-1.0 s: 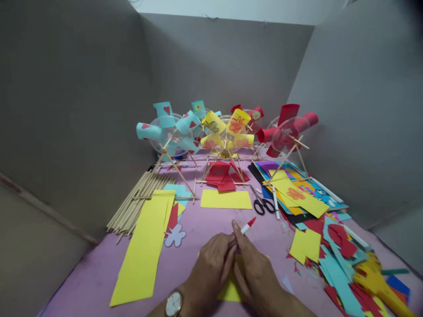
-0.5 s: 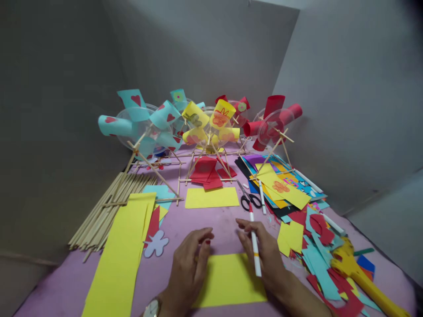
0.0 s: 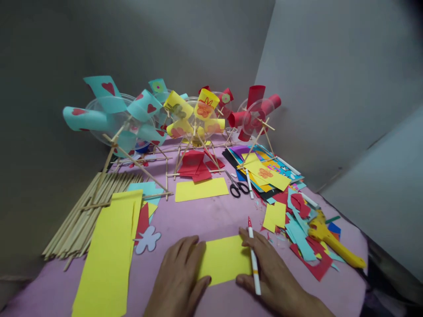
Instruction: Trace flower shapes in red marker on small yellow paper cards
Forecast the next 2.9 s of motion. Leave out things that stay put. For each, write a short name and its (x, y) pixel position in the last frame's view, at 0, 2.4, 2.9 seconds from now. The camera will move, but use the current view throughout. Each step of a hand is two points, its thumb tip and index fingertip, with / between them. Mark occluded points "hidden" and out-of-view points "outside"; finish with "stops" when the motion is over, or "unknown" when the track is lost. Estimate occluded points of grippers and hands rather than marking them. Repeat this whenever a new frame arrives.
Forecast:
white marker with red tip: (254, 257) (249, 275) (257, 288)
small yellow paper card: (223, 260) (217, 277) (223, 286)
right hand: (240, 276)/(240, 245) (239, 292)/(238, 270) (247, 290)/(243, 274)

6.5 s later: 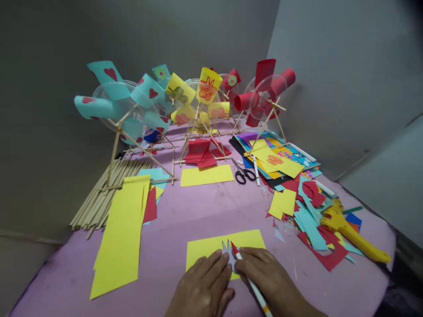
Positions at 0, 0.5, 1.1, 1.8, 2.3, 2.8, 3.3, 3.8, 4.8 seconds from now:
left hand: (230, 285)/(234, 268) (220, 270)/(228, 268) (233, 289)/(235, 269) (231, 286)/(232, 265) (234, 278)/(233, 261) (232, 281)/(233, 262) (232, 280)/(233, 261) (217, 276)/(222, 258) (214, 300)/(224, 276)
right hand: (244, 270)/(233, 273) (246, 267)/(237, 268) (247, 266)/(239, 266) (247, 275)/(236, 271) (246, 275)/(235, 267) (247, 268)/(239, 269) (246, 268)/(237, 266) (248, 272)/(238, 274) (251, 274)/(236, 275)

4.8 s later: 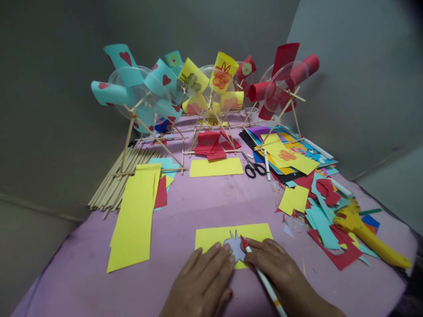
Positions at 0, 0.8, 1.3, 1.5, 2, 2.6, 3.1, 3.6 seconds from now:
white marker with red tip: (263, 277) (263, 268) (255, 261) (259, 266) (257, 263) stops
left hand: (221, 283)/(232, 263) (239, 274)/(241, 254) (225, 264)/(237, 251) (218, 259)/(225, 244) (229, 264)/(235, 252) stops
right hand: (259, 263)/(243, 263) (252, 257)/(244, 258) (248, 251)/(240, 255) stops

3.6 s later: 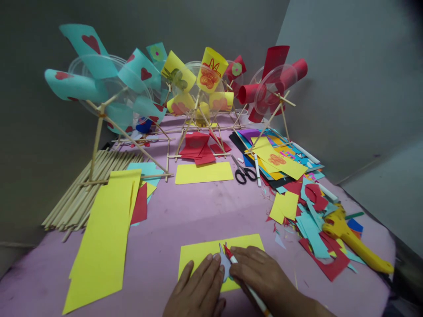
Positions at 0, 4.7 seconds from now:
white marker with red tip: (249, 285) (263, 271)
right hand: (238, 274)/(231, 277) (238, 261)/(239, 267)

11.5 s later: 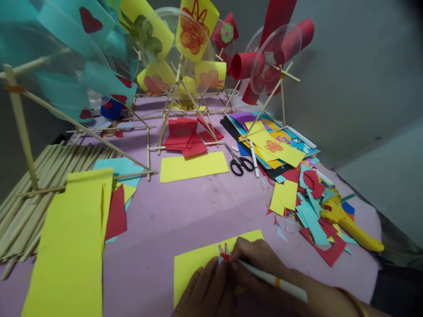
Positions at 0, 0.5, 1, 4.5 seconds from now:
right hand: (234, 265)/(238, 271) (233, 264)/(237, 270) (231, 262)/(233, 265) (240, 258)/(242, 263)

